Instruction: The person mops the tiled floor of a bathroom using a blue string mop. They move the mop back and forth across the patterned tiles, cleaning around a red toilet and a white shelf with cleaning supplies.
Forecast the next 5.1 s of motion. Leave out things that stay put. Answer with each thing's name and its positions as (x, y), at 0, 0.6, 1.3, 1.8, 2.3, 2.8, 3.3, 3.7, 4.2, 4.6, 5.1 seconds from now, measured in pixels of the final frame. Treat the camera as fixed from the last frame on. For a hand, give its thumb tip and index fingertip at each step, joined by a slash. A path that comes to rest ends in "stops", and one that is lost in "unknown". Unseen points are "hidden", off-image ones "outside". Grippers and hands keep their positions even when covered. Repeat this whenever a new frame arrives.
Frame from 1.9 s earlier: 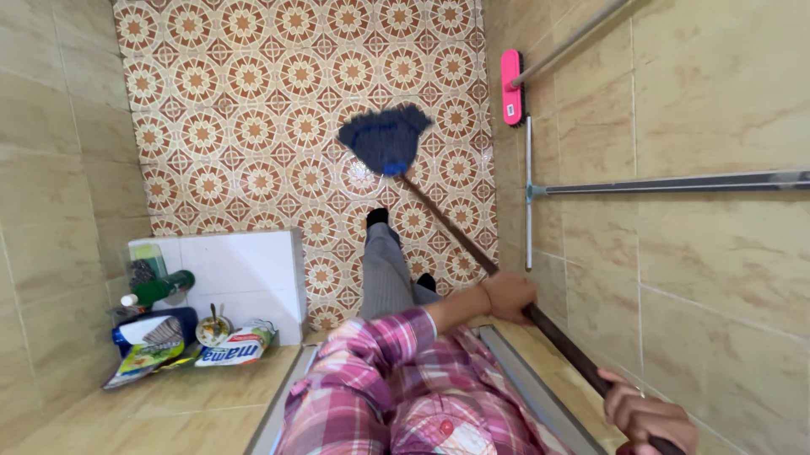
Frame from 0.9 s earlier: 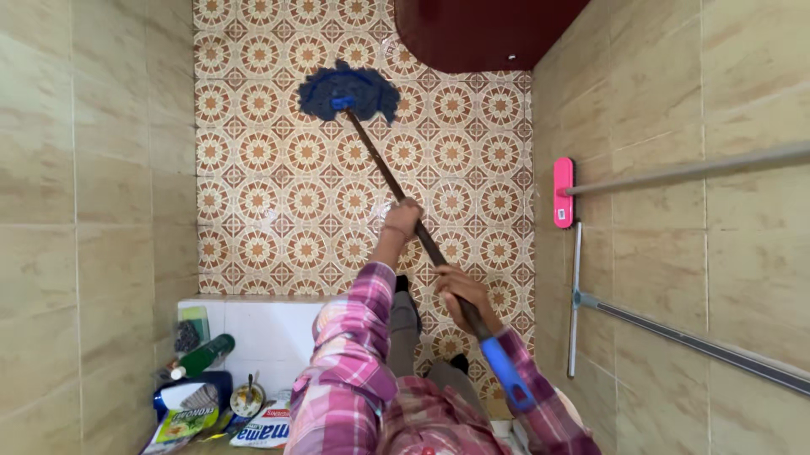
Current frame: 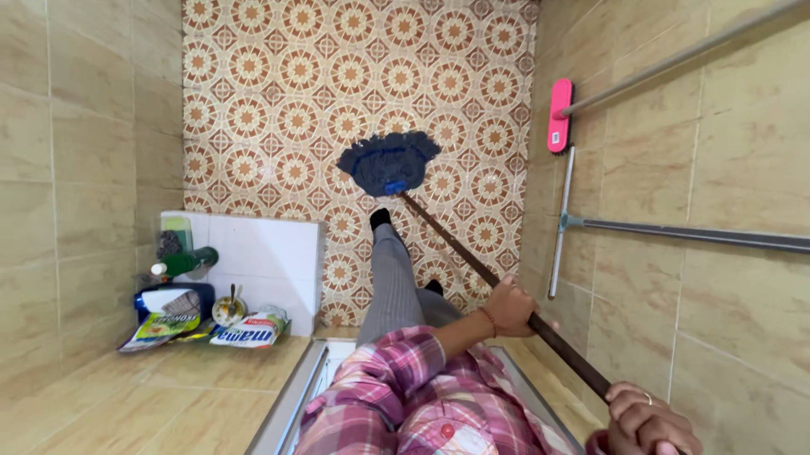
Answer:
blue string mop with wooden handle: (461, 249) (342, 113) (316, 91) (421, 216) (338, 141) (233, 95) (370, 165) (393, 192) (292, 145) (232, 151) (356, 222)
left hand: (545, 327)/(525, 319) (410, 179)/(403, 178) (387, 166)/(384, 159) (510, 287)/(499, 277) (420, 187)/(417, 182) (311, 141)/(310, 132) (474, 205)/(457, 195) (497, 224)/(490, 222) (389, 149)/(386, 146) (320, 149)/(316, 145) (462, 188)/(453, 189)
right hand: (662, 442)/(647, 443) (434, 219)/(434, 229) (408, 209)/(412, 213) (593, 365)/(588, 363) (469, 232)/(471, 238) (314, 176)/(316, 176) (544, 263)/(552, 253) (585, 272)/(586, 272) (420, 154)/(437, 159) (331, 182)/(347, 173) (539, 237)/(546, 222)

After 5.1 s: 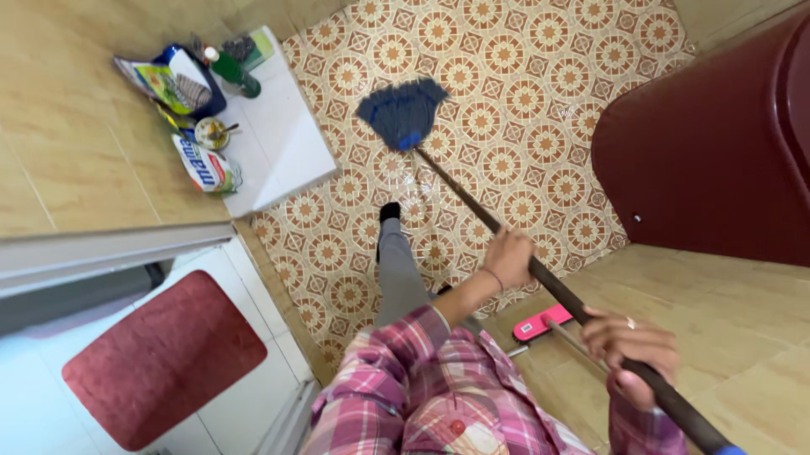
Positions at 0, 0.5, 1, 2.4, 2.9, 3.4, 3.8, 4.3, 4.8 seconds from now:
blue string mop with wooden handle: (470, 201) (424, 212) (356, 129) (432, 171) (419, 49) (477, 257) (466, 320) (532, 186) (557, 177)
left hand: (536, 270)/(529, 263) (495, 285)/(497, 273) (412, 189)/(410, 177) (454, 267)/(452, 263) (426, 135)/(418, 128) (469, 361)/(453, 342) (407, 416)/(414, 405) (460, 243)/(467, 241) (483, 231)/(494, 231)
right hand: (622, 369)/(615, 364) (559, 376)/(551, 375) (379, 234)/(389, 241) (486, 350)/(477, 352) (418, 161)/(425, 173) (467, 454)/outside outside (459, 318)/(449, 313) (479, 280)/(477, 287)

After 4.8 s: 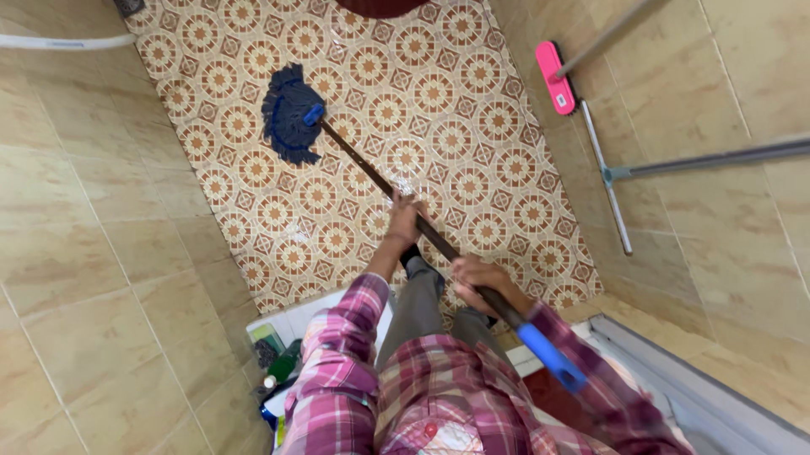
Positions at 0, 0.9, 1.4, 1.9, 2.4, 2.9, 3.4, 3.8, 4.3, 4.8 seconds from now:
blue string mop with wooden handle: (370, 171) (509, 292) (433, 163) (432, 177) (525, 323) (469, 243) (431, 146) (514, 233) (612, 341) (565, 220)
left hand: (425, 226)/(426, 217) (562, 393)/(563, 379) (463, 220)/(466, 216) (461, 213)/(446, 219) (559, 363)/(549, 354) (489, 290)/(491, 287) (458, 199)/(458, 177) (544, 275)/(530, 275) (642, 396)/(616, 392) (564, 285)/(567, 279)
right hand: (457, 289)/(464, 292) outside (516, 279)/(511, 286) (483, 322)/(510, 330) outside (554, 415)/(550, 412) (479, 247)/(488, 257) (617, 408)/(626, 417) outside (688, 408)/(668, 405)

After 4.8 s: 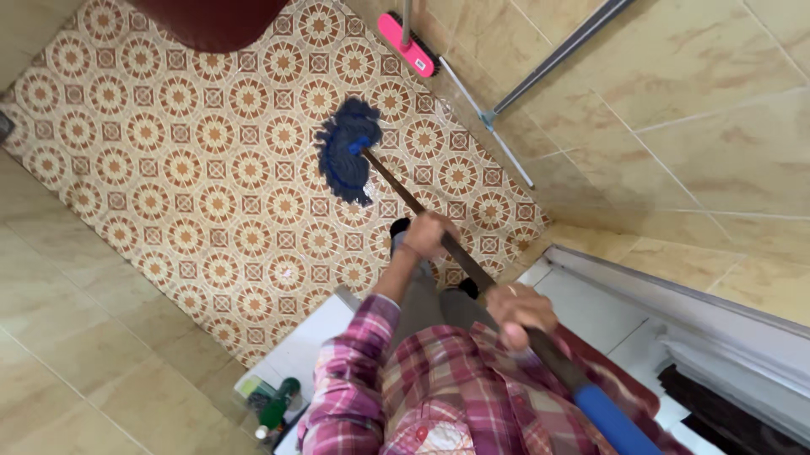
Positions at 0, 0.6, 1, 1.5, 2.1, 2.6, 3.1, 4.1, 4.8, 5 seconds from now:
blue string mop with wooden handle: (402, 192) (350, 130) (462, 209) (502, 239) (369, 103) (381, 106) (557, 235) (448, 118) (384, 64) (400, 101)
left hand: (453, 245)/(455, 239) (408, 183)/(397, 181) (533, 270)/(544, 265) (573, 311)/(566, 304) (411, 165)/(416, 160) (428, 160)/(429, 156) (601, 296)/(593, 293) (485, 186)/(493, 181) (420, 116)/(411, 112) (436, 139)/(425, 138)
right hand: (510, 328)/(511, 330) (420, 253)/(439, 262) (639, 370)/(654, 383) (721, 429)/(695, 430) (453, 210)/(447, 216) (454, 233)/(470, 240) (711, 423)/(719, 433) (584, 240)/(569, 248) (419, 178)/(441, 176) (441, 218)/(467, 212)

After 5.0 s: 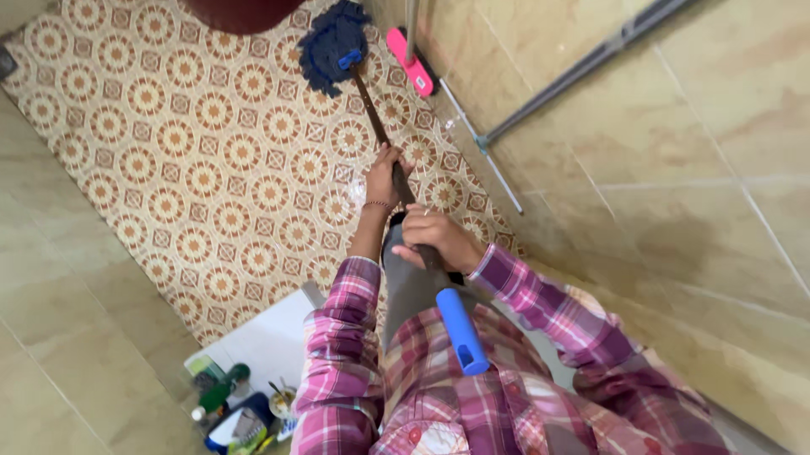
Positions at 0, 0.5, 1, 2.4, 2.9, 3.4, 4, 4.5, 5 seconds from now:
blue string mop with wooden handle: (376, 124) (402, 229) (401, 235) (377, 159) (311, 66) (395, 187) (427, 228) (294, 111) (254, 69)
left hand: (413, 162)/(402, 159) (436, 248)/(424, 244) (438, 249)/(426, 247) (436, 197)/(427, 205) (373, 123)/(362, 115) (462, 213)/(446, 226) (487, 255)/(480, 265) (371, 157)/(360, 169) (333, 122)/(323, 128)
right hand: (394, 249)/(420, 247) (425, 373)/(447, 363) (426, 364)/(452, 357) (438, 271)/(450, 277) (333, 162)/(355, 165) (463, 315)/(495, 316) (522, 369)/(538, 365) (346, 222)/(367, 224) (291, 169)/(312, 172)

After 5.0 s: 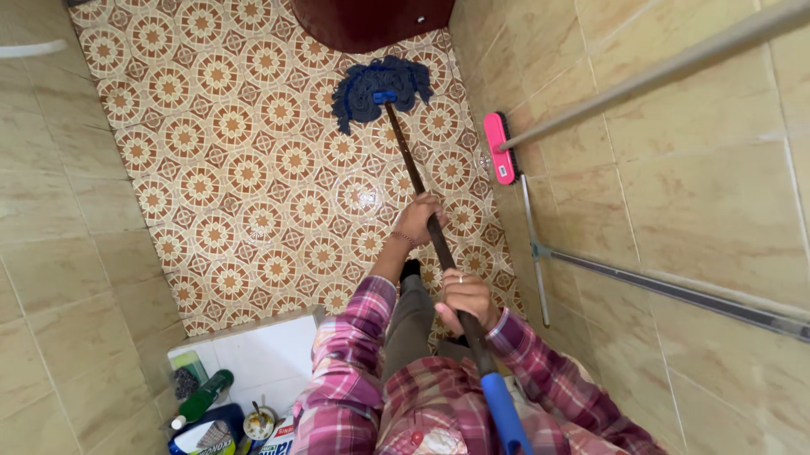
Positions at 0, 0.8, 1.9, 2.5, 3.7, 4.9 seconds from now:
blue string mop with wooden handle: (409, 161) (523, 388) (366, 187) (469, 369) (295, 172) (363, 314)
left hand: (445, 218)/(434, 220) (579, 413)/(560, 413) (416, 224)/(410, 222) (528, 391)/(514, 386) (357, 216)/(349, 209) (428, 345)/(426, 343)
right hand: (438, 301)/(456, 310) outside (419, 315)/(430, 313) outside (336, 293)/(354, 295) outside

